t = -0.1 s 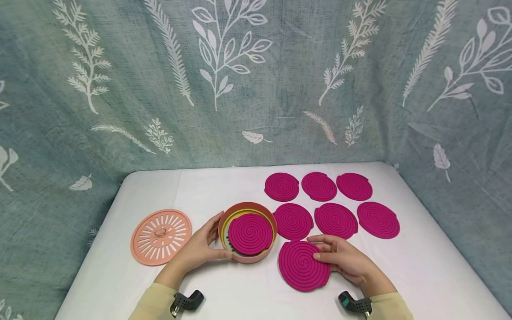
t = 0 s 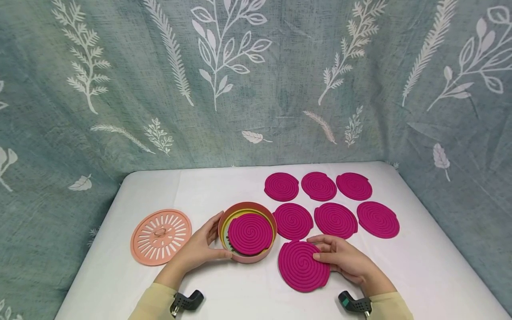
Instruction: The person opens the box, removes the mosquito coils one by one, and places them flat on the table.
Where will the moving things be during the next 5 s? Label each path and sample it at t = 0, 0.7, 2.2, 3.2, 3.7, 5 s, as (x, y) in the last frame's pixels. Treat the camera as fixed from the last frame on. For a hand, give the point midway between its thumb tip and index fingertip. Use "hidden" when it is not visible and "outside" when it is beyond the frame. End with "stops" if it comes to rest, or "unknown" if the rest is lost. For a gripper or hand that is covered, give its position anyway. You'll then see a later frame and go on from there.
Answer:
right hand: (315, 244) (318, 245) (328, 219) (278, 199) (267, 202) (239, 211)

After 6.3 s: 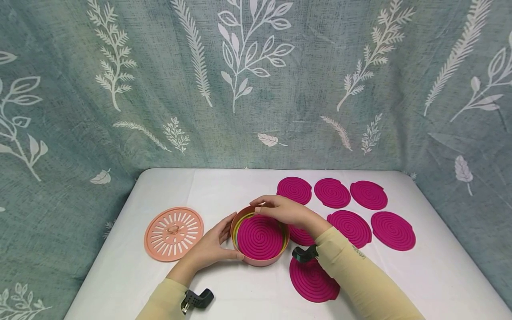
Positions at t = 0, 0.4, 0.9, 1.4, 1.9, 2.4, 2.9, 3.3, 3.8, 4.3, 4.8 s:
magenta spiral mosquito coil: (260, 237) (261, 237) (262, 236) (263, 233) (269, 225) (288, 225) (310, 232) (330, 242) (349, 253) (360, 264) (366, 273)
right hand: (259, 206) (262, 211) (266, 217) (269, 215) (282, 208) (303, 208) (326, 217) (346, 227) (364, 238) (376, 249) (382, 259)

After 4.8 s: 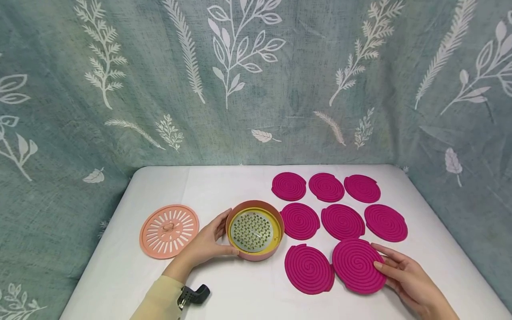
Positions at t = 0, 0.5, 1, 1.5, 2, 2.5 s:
right hand: (374, 251) (378, 251) (381, 253) (382, 253) stops

